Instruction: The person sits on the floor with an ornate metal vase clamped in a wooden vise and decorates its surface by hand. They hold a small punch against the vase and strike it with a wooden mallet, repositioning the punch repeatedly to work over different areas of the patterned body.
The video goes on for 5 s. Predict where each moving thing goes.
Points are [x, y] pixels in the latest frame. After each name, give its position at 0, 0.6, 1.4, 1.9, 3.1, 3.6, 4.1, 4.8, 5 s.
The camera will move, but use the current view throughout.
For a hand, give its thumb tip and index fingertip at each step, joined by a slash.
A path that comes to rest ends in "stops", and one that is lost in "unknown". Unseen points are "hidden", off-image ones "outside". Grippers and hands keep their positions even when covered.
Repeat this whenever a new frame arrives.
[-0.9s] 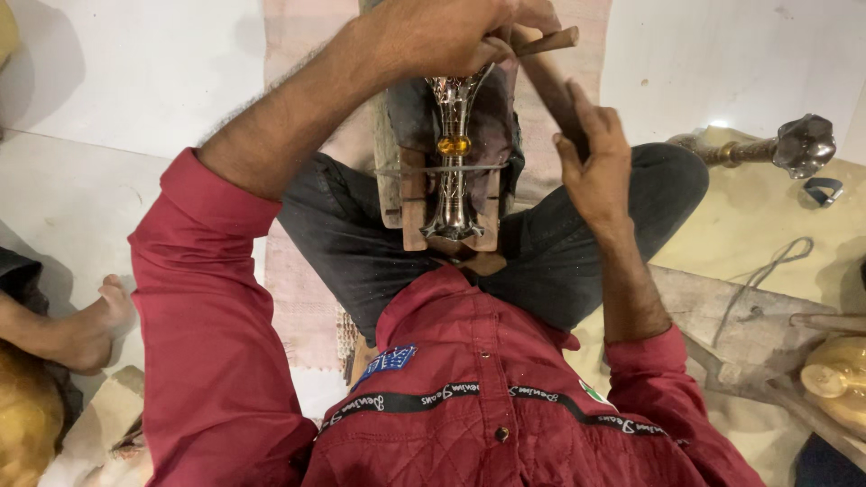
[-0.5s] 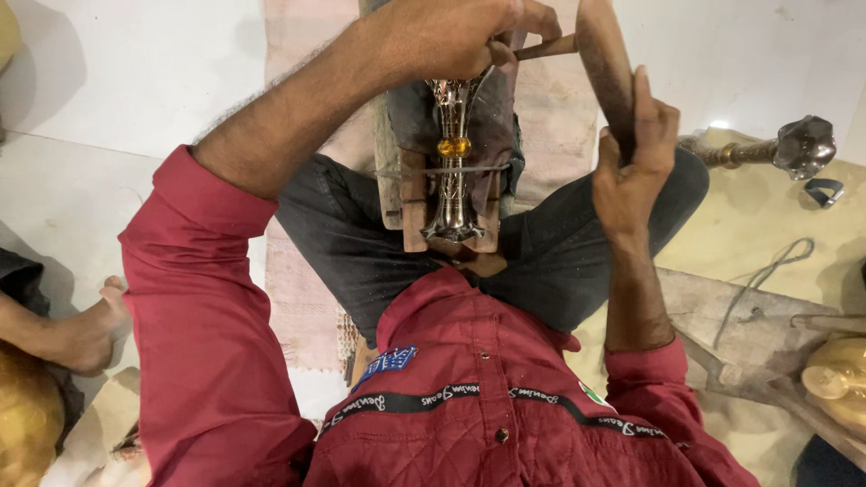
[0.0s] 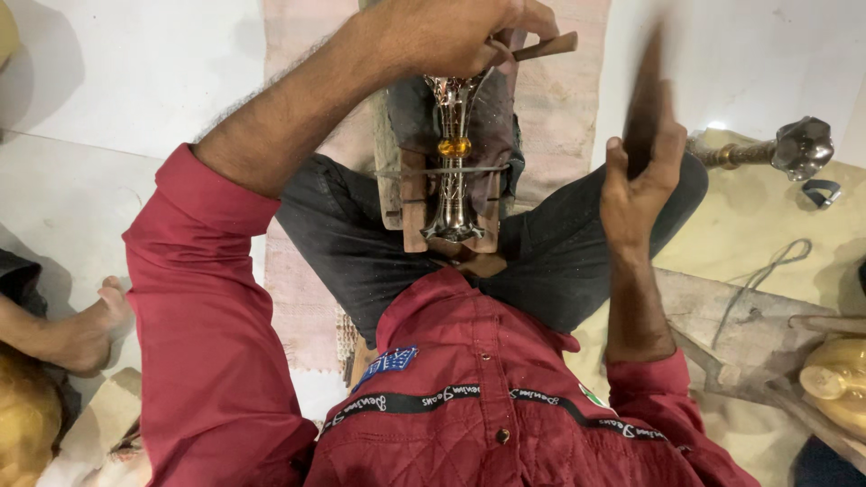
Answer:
small metal punch: [541, 49] [490, 30] [485, 56] [487, 54] [496, 48] [497, 52] [502, 49] [524, 71] [526, 71]
flat wooden mallet: [645, 97] [562, 83] [664, 39] [613, 34] [651, 52] [589, 52] [596, 56] [574, 101] [663, 86]
left hand: [508, 59]/[546, 28] [480, 60]/[485, 18] [479, 78]/[488, 31] [481, 81]/[489, 29] [487, 77]/[504, 25] [488, 73]/[503, 29] [486, 66]/[518, 19] [501, 72]/[540, 51] [501, 74]/[538, 55]
right hand: [616, 141]/[662, 97] [567, 153]/[584, 97] [675, 92]/[677, 23] [669, 81]/[648, 31] [651, 96]/[669, 30] [649, 99]/[656, 38] [634, 121]/[640, 68] [595, 148]/[606, 89] [603, 146]/[648, 96]

